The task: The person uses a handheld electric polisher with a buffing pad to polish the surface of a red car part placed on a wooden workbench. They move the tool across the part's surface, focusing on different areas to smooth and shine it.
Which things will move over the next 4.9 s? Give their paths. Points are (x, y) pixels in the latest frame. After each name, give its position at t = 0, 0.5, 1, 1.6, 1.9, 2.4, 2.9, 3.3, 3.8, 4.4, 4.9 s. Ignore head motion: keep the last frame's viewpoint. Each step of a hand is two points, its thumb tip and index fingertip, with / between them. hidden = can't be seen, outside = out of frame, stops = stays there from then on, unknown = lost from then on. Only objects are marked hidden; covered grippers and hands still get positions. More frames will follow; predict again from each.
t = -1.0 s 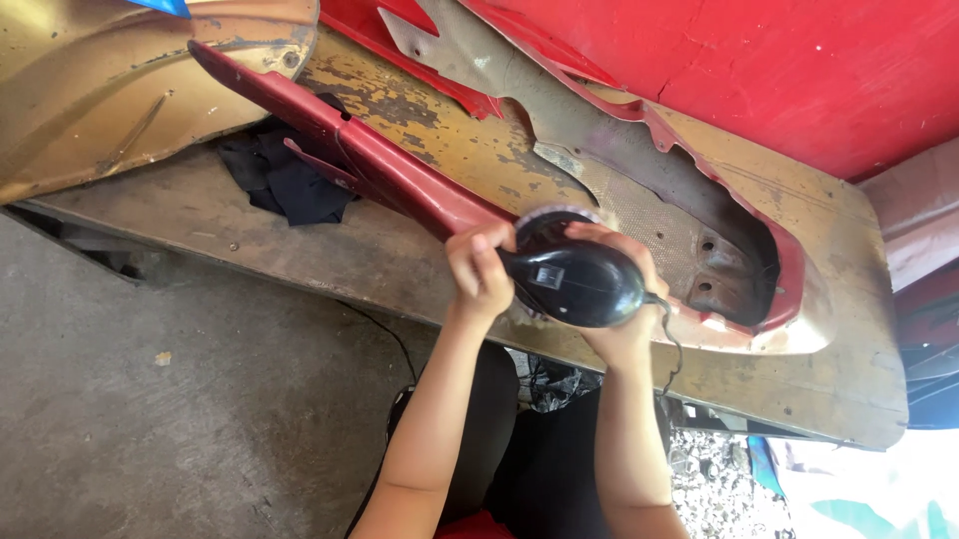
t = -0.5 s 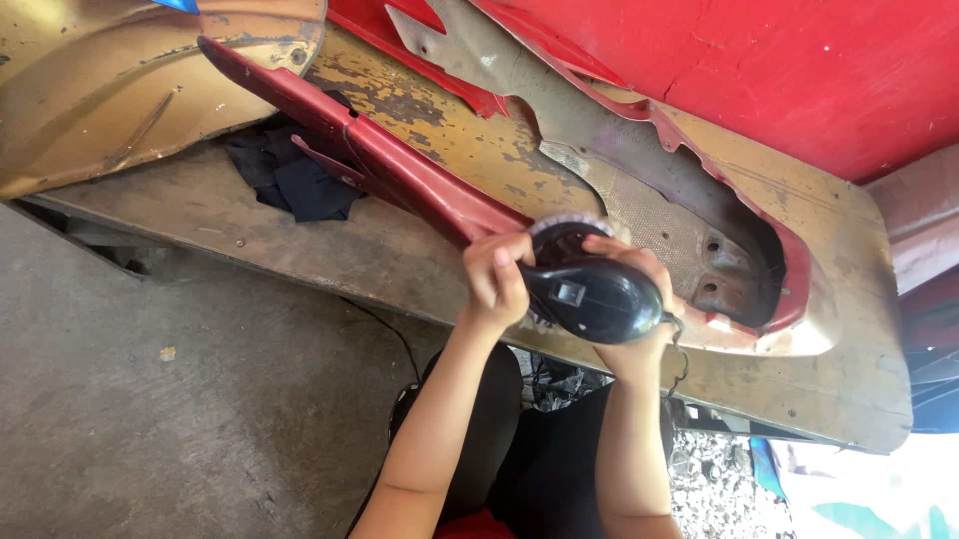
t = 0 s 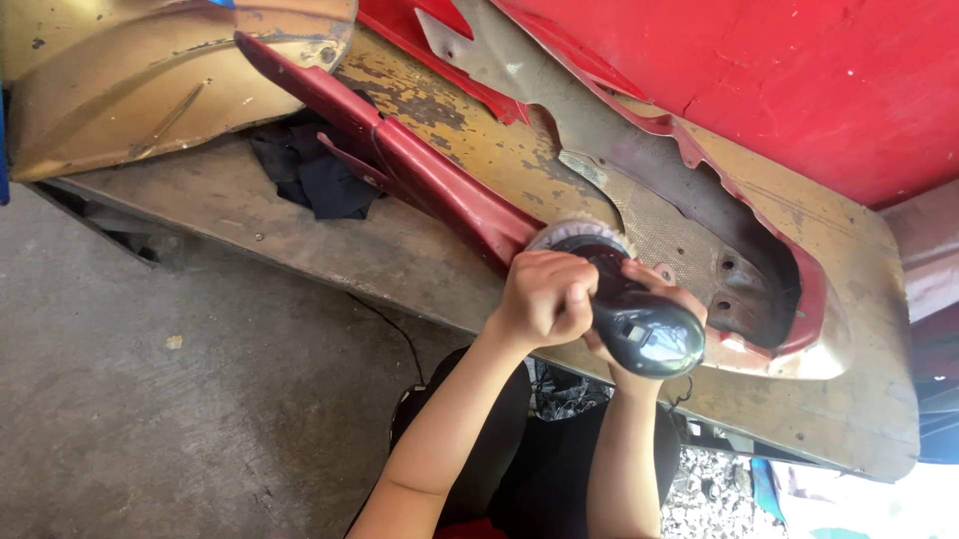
black electric polisher with buffing pad: (617, 304) (597, 297) (586, 257) (554, 223) (565, 215) (554, 205) (533, 200) (495, 164) (481, 153) (445, 118) (419, 93)
left hand: (584, 276)/(571, 297) (557, 280)/(555, 300) (536, 219)/(534, 248) (486, 184)/(496, 214) (505, 172)/(518, 198) (489, 164)/(496, 193) (452, 158)/(466, 193) (398, 113)/(424, 147) (384, 93)/(409, 129) (350, 49)/(377, 86) (314, 21)/(347, 68)
right hand: (582, 314)/(663, 288) (564, 346)/(642, 288) (544, 289)/(627, 230) (514, 257)/(587, 186) (527, 248)/(602, 179) (513, 238)/(584, 167) (490, 233)/(556, 155) (462, 199)/(519, 118) (441, 186)/(500, 108) (418, 150)/(477, 68) (390, 129)/(445, 42)

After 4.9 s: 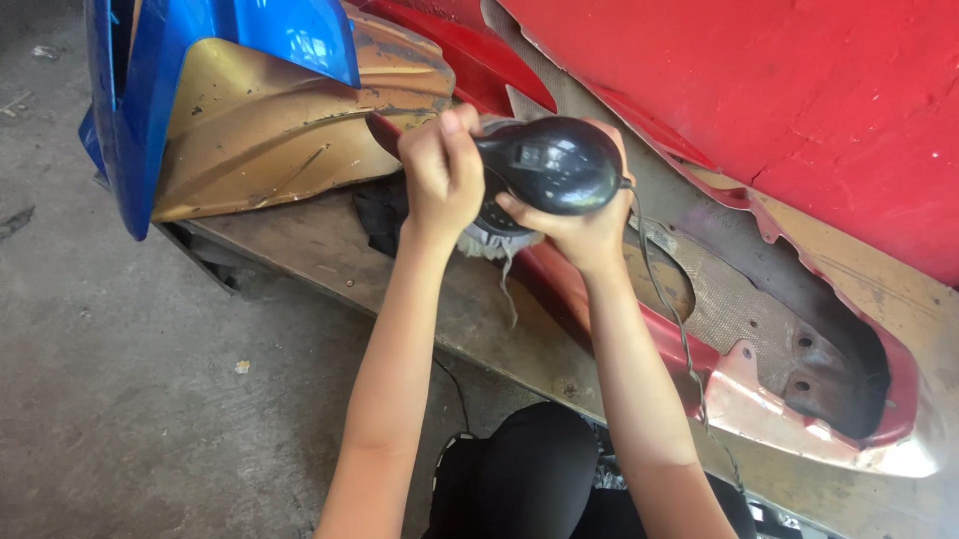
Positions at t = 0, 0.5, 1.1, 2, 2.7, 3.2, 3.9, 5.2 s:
black electric polisher with buffing pad: (533, 174) (512, 156) (447, 133) (485, 253) (484, 306) (520, 360) (567, 396) (636, 417)
left hand: (455, 111)/(469, 146) (419, 94)/(447, 124) (319, 90)/(370, 122) (360, 266)/(409, 271) (357, 326)/(400, 330) (405, 377)/(439, 378) (450, 397)/(479, 401) (528, 399)/(546, 404)
right hand: (501, 202)/(562, 129) (482, 186)/(544, 109) (428, 172)/(470, 82) (484, 277)/(492, 237) (481, 336)/(471, 315) (521, 384)/(515, 372) (567, 415)/(573, 412) (619, 438)/(659, 426)

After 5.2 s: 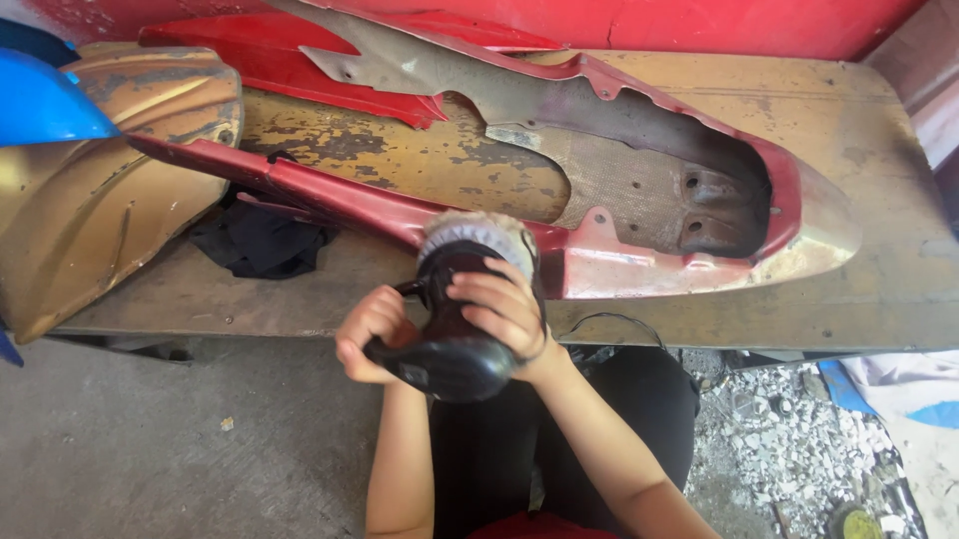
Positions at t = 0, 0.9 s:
black electric polisher with buffing pad: (462, 314) (868, 302)
left hand: (342, 349)/(389, 342) (904, 295)/(851, 283)
right hand: (456, 339)/(470, 313) (796, 315)/(874, 260)

